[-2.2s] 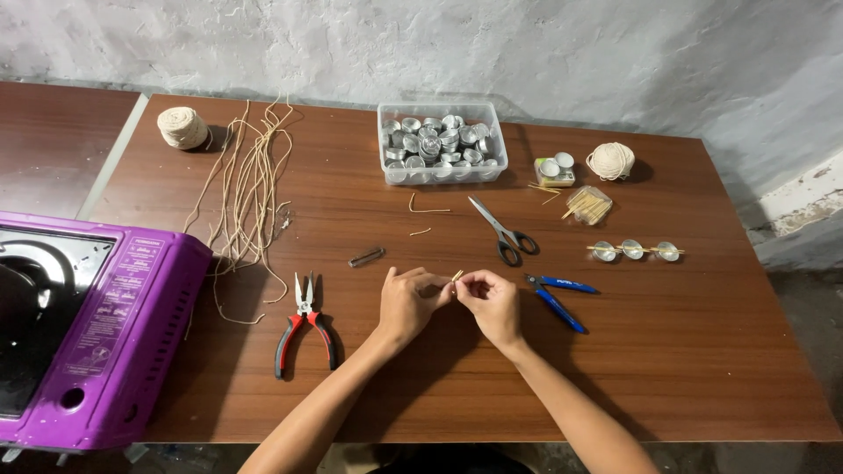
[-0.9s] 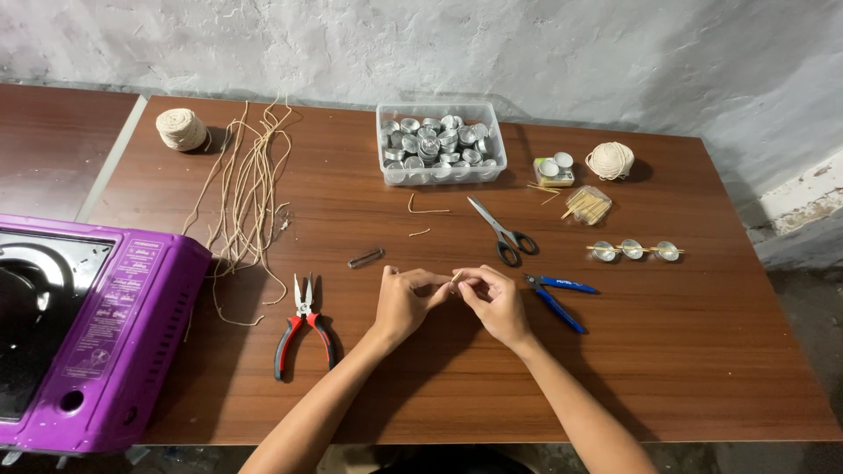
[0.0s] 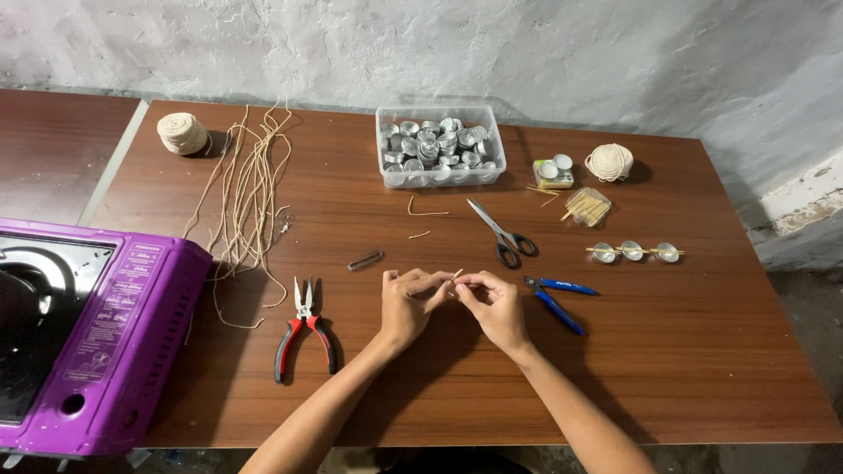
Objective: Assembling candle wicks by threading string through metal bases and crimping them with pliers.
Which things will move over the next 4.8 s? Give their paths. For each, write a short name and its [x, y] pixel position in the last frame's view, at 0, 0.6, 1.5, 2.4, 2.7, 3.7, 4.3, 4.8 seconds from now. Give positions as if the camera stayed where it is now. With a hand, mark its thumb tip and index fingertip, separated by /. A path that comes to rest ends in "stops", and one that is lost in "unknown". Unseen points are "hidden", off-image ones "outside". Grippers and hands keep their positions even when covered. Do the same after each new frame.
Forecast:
pair of thin wooden sticks: [452, 278] [454, 280] [457, 302] [453, 290] [453, 291] [449, 285] stops
left hand: [453, 285]/[457, 280] [457, 288]/[460, 278] [460, 305]/[462, 298] [453, 292]/[455, 287] [450, 292]/[452, 288] [452, 294]/[454, 283] [451, 283]/[437, 261] [454, 284]/[440, 264]
right hand: [456, 287]/[453, 282] [453, 286]/[450, 282] [463, 284]/[471, 283] [460, 294]/[461, 292] [462, 290]/[460, 291] stops

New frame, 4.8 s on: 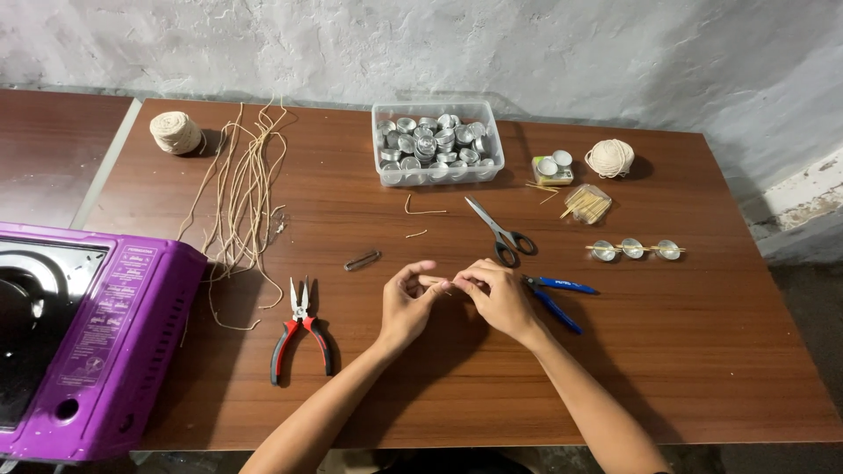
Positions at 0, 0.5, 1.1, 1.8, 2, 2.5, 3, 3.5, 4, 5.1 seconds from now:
left hand: [451, 284]/[437, 264] [449, 283]/[437, 283] [451, 291]/[442, 285] [452, 283]/[443, 290] [454, 288]/[445, 293] [451, 277]/[437, 284] [448, 281]/[439, 292] [460, 295]/[447, 296] [454, 289]/[439, 292] [451, 279]/[438, 287]

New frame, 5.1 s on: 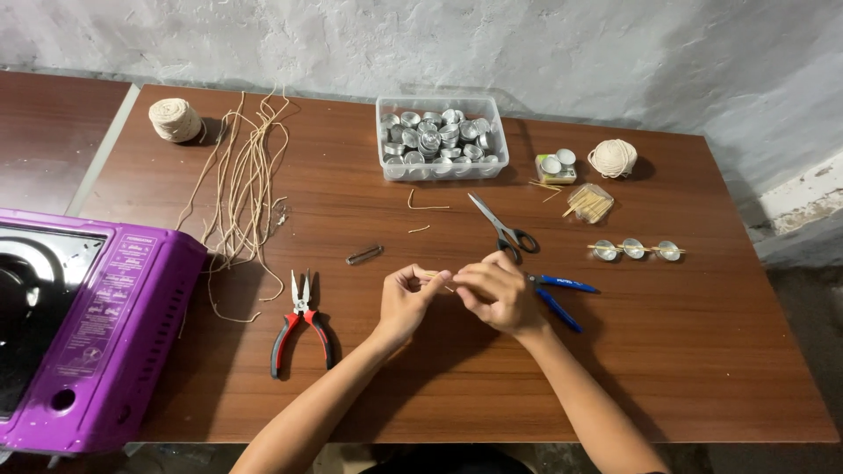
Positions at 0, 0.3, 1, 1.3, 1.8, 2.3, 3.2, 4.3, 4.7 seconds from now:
red and black needle-nose pliers: [300, 312] [300, 312] [300, 312] [300, 312] [300, 312] [300, 312] [300, 312] [314, 317] [346, 284]
left hand: [455, 274]/[442, 282] [454, 277]/[440, 285] [460, 276]/[446, 285] [453, 273]/[445, 285] [456, 276]/[448, 288] [459, 280]/[451, 294] [462, 288]/[450, 293] [328, 330]/[292, 321] [360, 300]/[339, 274]

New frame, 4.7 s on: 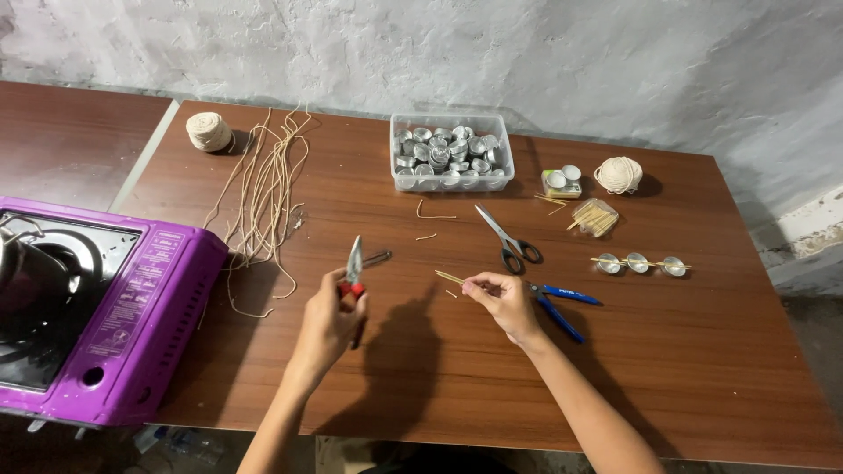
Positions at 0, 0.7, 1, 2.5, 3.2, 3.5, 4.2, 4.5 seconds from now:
red and black needle-nose pliers: [352, 284] [448, 250] [460, 258] [468, 280] stops
pair of thin wooden sticks: [454, 279] [469, 263] [485, 270] [436, 247] stops
left hand: [365, 300]/[347, 275] [459, 256]/[454, 256] [474, 267]/[466, 267] [422, 248]/[418, 254] [429, 249]/[425, 256] stops
right hand: [461, 284]/[460, 281] [461, 287]/[460, 264] [459, 289]/[461, 262] [461, 290]/[480, 311] [461, 289]/[475, 304] [462, 289]/[477, 305] [465, 290]/[477, 304] [461, 285]/[475, 296]

